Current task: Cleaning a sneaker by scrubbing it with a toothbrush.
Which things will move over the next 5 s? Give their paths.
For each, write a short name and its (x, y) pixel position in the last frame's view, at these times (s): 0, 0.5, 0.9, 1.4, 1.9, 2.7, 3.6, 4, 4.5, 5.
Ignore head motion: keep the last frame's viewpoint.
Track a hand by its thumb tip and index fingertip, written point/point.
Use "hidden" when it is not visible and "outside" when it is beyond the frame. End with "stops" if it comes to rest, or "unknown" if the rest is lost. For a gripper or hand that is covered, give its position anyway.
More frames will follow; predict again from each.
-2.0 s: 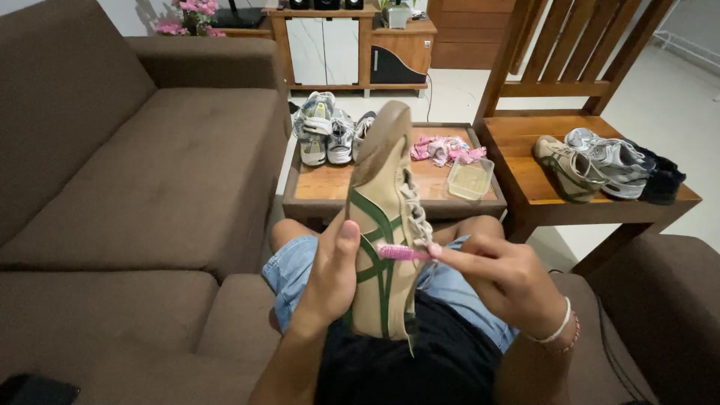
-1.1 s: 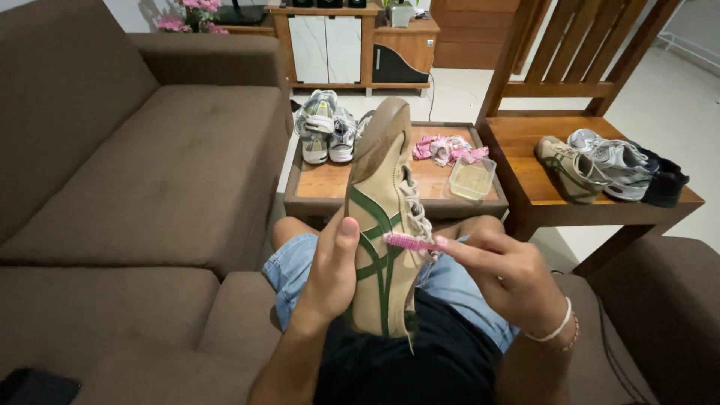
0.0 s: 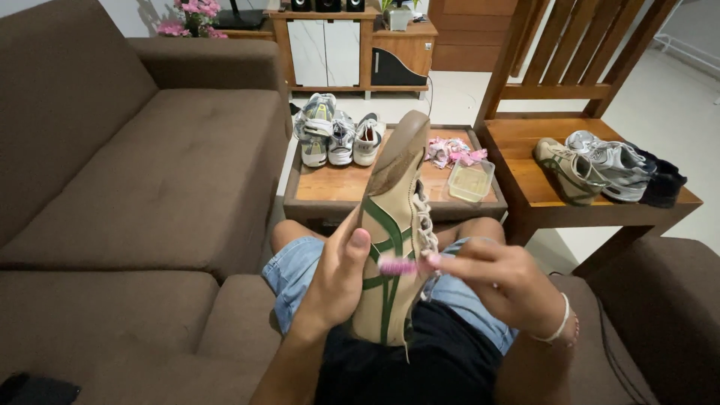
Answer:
beige sneaker with green stripes: (393, 232) (400, 241) (410, 250) (412, 251) (408, 246) (410, 251) (409, 245) (409, 240) stops
pink toothbrush: (419, 266) (433, 219) (438, 233) (454, 205) (422, 253) (458, 207) (433, 247) (467, 219) (443, 265) (460, 220)
left hand: (364, 228)/(386, 192) (374, 232)/(390, 192) (385, 243)/(413, 199) (388, 244)/(412, 197) (377, 243)/(411, 214) (381, 246)/(411, 198) (381, 245)/(410, 198) (382, 248)/(409, 198) (380, 246)/(404, 199) (386, 240)/(409, 193)
right hand: (459, 264)/(429, 258) (462, 237)/(441, 225) (469, 246)/(449, 230) (472, 231)/(469, 203) (449, 262)/(438, 246) (468, 226)/(464, 203) (458, 259)/(451, 242) (486, 242)/(479, 223) (469, 273)/(456, 256) (483, 240)/(474, 223)

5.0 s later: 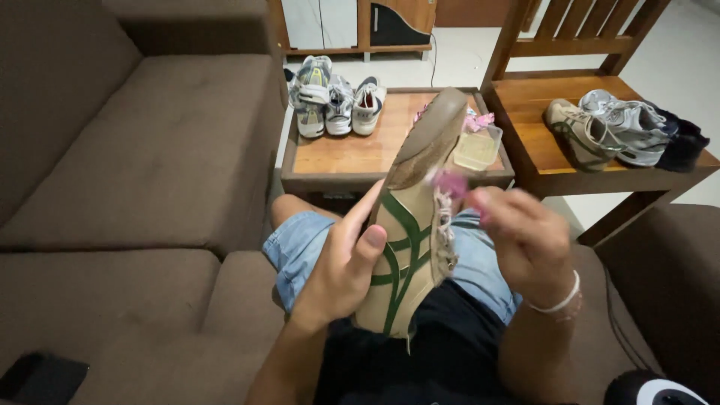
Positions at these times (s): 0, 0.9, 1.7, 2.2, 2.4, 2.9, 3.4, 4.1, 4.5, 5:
beige sneaker with green stripes: (413, 219) (410, 215) (409, 221) (409, 217) (404, 217) (397, 206) (403, 209) (412, 221) (410, 217) (402, 208)
pink toothbrush: (465, 194) (430, 238) (460, 193) (439, 232) (444, 224) (428, 243) (424, 249) (435, 226) (461, 187) (428, 226)
left hand: (382, 224)/(409, 166) (387, 224)/(395, 159) (387, 219)/(404, 159) (386, 218)/(401, 154) (376, 217)/(397, 162) (366, 217)/(376, 160) (376, 217)/(382, 161) (386, 215)/(391, 166) (384, 215)/(392, 164) (377, 205)/(396, 168)
right hand: (489, 214)/(480, 197) (465, 239)/(440, 237) (484, 222)/(464, 203) (473, 236)/(449, 232) (475, 237)/(450, 229) (467, 243)/(436, 242) (463, 242)/(434, 242) (469, 230)/(448, 223) (481, 212)/(470, 192) (454, 236)/(430, 224)

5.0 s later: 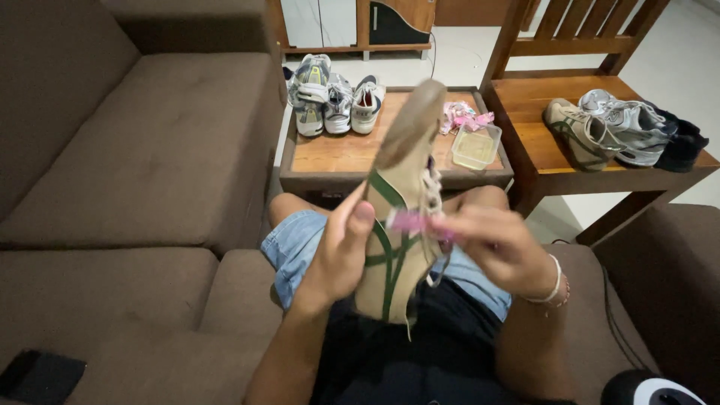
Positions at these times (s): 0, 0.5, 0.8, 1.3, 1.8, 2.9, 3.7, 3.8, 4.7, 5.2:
beige sneaker with green stripes: (401, 207) (439, 117) (482, 235) (542, 277) (432, 129) (380, 185) (399, 197) (398, 199) (417, 188) (436, 186)
pink toothbrush: (428, 225) (472, 61) (493, 183) (579, 224) (478, 68) (399, 195) (448, 148) (435, 164) (447, 147) (480, 129)
left hand: (375, 205)/(395, 167) (417, 86)/(446, 105) (360, 253)/(353, 227) (298, 330)/(302, 314) (413, 120)/(424, 117) (354, 180)/(380, 171) (375, 197)/(395, 170) (375, 197)/(395, 170) (417, 176)/(402, 168) (20, 327)/outside
right hand: (454, 236)/(429, 224) (448, 113)/(453, 75) (481, 219)/(478, 191) (553, 267)/(560, 231) (428, 129)/(455, 86) (437, 198)/(416, 189) (468, 179)/(451, 168) (460, 183)/(442, 172) (414, 194)/(437, 151) (443, 178)/(464, 136)

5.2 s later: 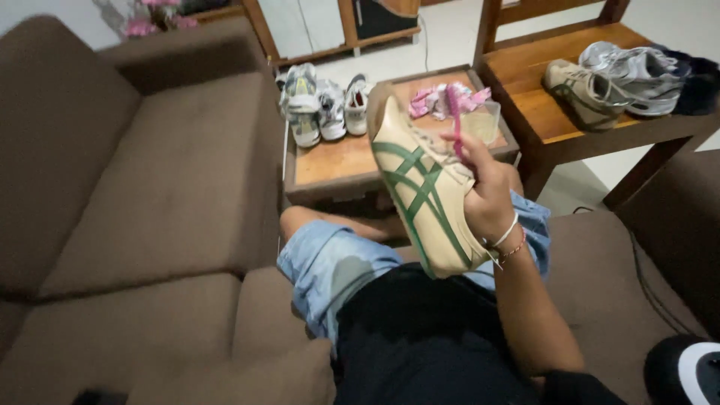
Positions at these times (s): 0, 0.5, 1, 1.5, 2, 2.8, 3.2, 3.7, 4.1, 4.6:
beige sneaker with green stripes: (423, 186) (419, 187) (378, 166) (397, 201) (400, 205) (399, 207) (389, 204) stops
pink toothbrush: (457, 121) (451, 116) (430, 124) (431, 178) (424, 173) (435, 168) (405, 240) (434, 189) (436, 179) (426, 230)
left hand: (72, 372)/(59, 394) (186, 385)/(178, 371) (355, 165)/(386, 157) (362, 196)/(392, 166) (369, 198)/(393, 177) (365, 200)/(395, 177) (357, 194)/(386, 169) (354, 200)/(378, 174) (355, 201)/(384, 172) (353, 201)/(377, 168)
right hand: (429, 176)/(442, 131) (426, 173)/(433, 124) (395, 185)/(411, 138) (463, 189)/(435, 184) (461, 186)/(434, 175) (466, 187)/(437, 173) (448, 230)/(415, 232) (470, 199)/(442, 185) (472, 195)/(445, 182) (468, 224)/(439, 222)

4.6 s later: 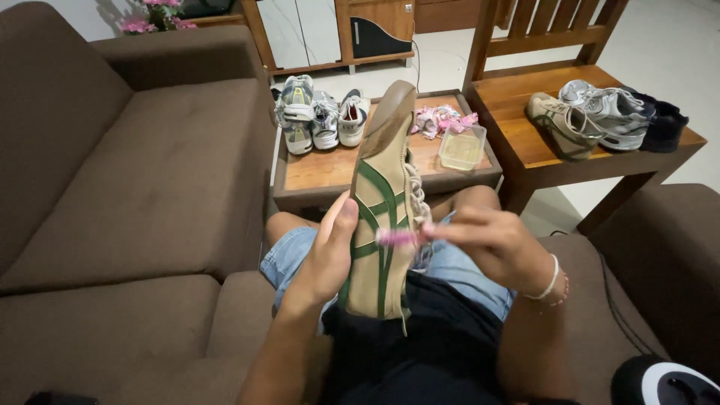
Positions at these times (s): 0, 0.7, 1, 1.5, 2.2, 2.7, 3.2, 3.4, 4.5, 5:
beige sneaker with green stripes: (382, 205) (372, 201) (370, 197) (373, 199) (394, 212) (392, 212) (395, 213) (390, 209) stops
pink toothbrush: (416, 236) (418, 235) (415, 236) (421, 260) (420, 243) (442, 176) (418, 243) (431, 196) (420, 229) (422, 215)
left hand: (353, 204)/(375, 177) (342, 200)/(373, 176) (343, 201)/(365, 181) (346, 198)/(375, 187) (367, 203)/(384, 188) (369, 202)/(382, 183) (372, 205)/(386, 184) (368, 202)/(384, 182) (363, 197)/(381, 176) (358, 202)/(377, 178)
right hand: (454, 233)/(428, 229) (455, 235)/(424, 229) (449, 239)/(423, 233) (462, 252)/(429, 255) (454, 236)/(427, 232) (473, 191)/(449, 174) (457, 232)/(427, 234) (463, 212)/(435, 200) (454, 226)/(426, 218) (458, 217)/(428, 208)

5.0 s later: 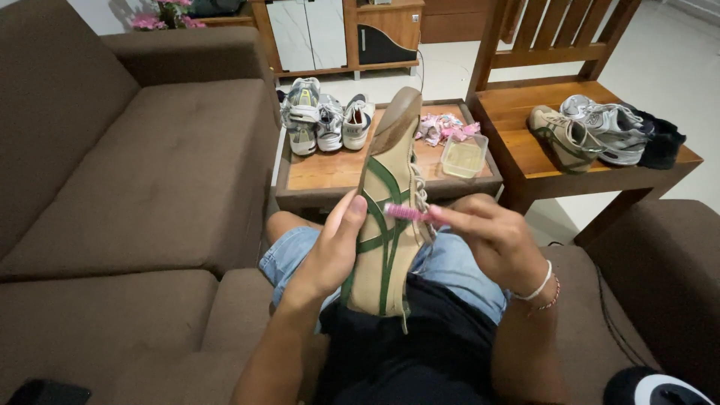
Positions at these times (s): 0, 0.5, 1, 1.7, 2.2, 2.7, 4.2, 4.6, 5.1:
pink toothbrush: (423, 216) (411, 260) (421, 217) (429, 219) (422, 231) (433, 173) (427, 202) (437, 184) (432, 214)
left hand: (362, 200)/(381, 179) (358, 198)/(375, 172) (362, 197)/(382, 177) (361, 202)/(383, 195) (370, 205)/(389, 188) (365, 198)/(388, 193) (369, 196)/(387, 177) stops
right hand: (458, 220)/(429, 210) (449, 248)/(419, 250) (456, 221)/(428, 210) (459, 224)/(442, 211) (453, 231)/(432, 220) (451, 195)/(439, 176) (453, 207)/(427, 194) (459, 199)/(440, 178) (460, 224)/(438, 205)

